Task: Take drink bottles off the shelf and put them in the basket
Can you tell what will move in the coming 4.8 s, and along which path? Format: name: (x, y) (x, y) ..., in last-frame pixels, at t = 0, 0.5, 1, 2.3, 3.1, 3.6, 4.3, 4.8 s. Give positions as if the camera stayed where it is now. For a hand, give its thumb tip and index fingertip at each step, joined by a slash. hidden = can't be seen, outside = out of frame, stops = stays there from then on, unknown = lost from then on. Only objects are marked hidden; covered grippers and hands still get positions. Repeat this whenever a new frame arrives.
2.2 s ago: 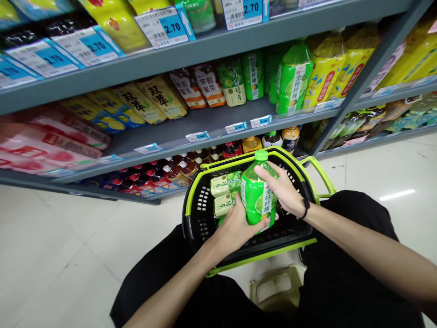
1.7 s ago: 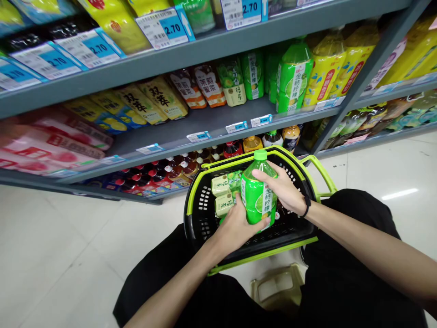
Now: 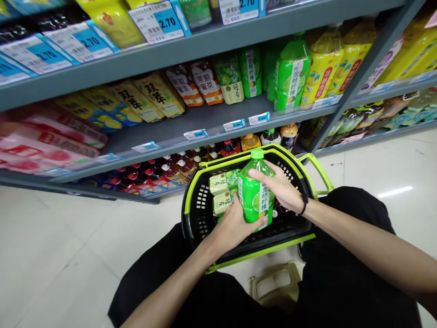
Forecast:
large green kumquat-lemon drink bottle: (256, 191) (256, 192) (255, 192) (257, 193) (280, 177) (258, 188) (265, 185) (264, 192)
left hand: (265, 217)/(251, 194) (265, 217)/(251, 193) (265, 217)/(250, 193) (267, 218)/(252, 194) (256, 208)/(257, 179) (257, 199)/(254, 189) (267, 208)/(244, 184) (251, 196)/(249, 185)
right hand: (246, 174)/(249, 168) (246, 175)/(249, 168) (246, 176)/(248, 167) (250, 166)/(250, 168) (316, 119)/(285, 132) (269, 140)/(253, 153) (266, 154)/(258, 160) (274, 153)/(265, 164)

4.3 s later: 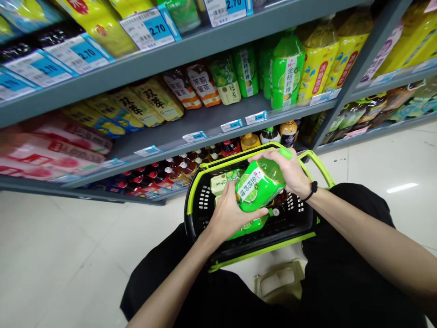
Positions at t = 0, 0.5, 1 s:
left hand: (265, 207)/(243, 184) (246, 195)/(247, 184) (250, 198)/(237, 181)
right hand: (260, 153)/(253, 160) (266, 152)/(257, 164) (270, 137)/(252, 153)

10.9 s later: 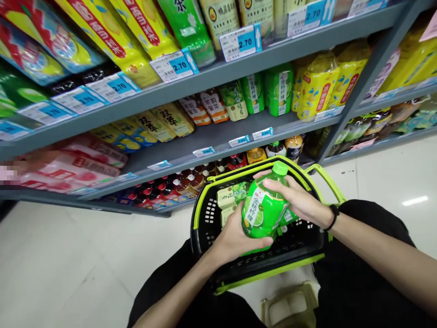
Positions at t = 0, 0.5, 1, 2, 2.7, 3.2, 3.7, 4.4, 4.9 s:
large green kumquat-lemon drink bottle: (265, 206) (275, 211) (265, 202) (269, 205) (276, 208) (267, 199) (269, 205) (278, 206) (270, 232)
left hand: (274, 241)/(259, 203) (264, 241)/(258, 204) (264, 227)/(250, 201) (269, 233)/(248, 199) (252, 215)/(251, 199) (259, 212)/(248, 197) (267, 232)/(254, 202) (242, 210)/(253, 195) (258, 210)/(275, 221)
right hand: (261, 181)/(256, 177) (286, 180)/(264, 179) unknown

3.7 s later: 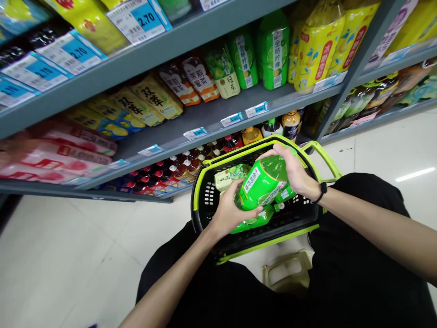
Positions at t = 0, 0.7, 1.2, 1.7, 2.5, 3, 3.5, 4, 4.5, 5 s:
large green kumquat-lemon drink bottle: (264, 182) (272, 180) (264, 206) (261, 192) (266, 199) (271, 208) (265, 188) (265, 192) (268, 179) (266, 182)
left hand: (263, 207)/(250, 181) (236, 187)/(248, 173) (253, 187)/(271, 197) (241, 180)/(246, 189) (246, 184)/(257, 187) (270, 219)/(261, 204) (267, 206)/(245, 186) (269, 210)/(250, 183) (258, 212)/(247, 176) (254, 209)/(241, 186)
right hand: (277, 141)/(259, 161) (295, 147)/(266, 155) (275, 156)/(254, 180) (273, 146)/(257, 157) (271, 188)/(251, 193) (276, 157)/(252, 184) (263, 158)/(254, 169) (264, 178)/(249, 183) (282, 153)/(263, 160) (287, 139)/(259, 153)

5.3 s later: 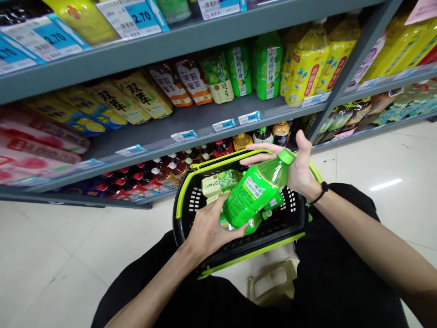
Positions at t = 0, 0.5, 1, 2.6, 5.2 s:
large green kumquat-lemon drink bottle: (256, 190) (268, 215) (272, 214) (254, 197) (273, 174)
left hand: (245, 221)/(233, 196) (257, 260)/(257, 218) (265, 262)/(267, 226) (230, 200)/(251, 206) unknown
right hand: (291, 131)/(248, 152) (263, 213)/(235, 182) (260, 202)/(246, 199) (260, 151)/(261, 156) (289, 137)/(276, 140)

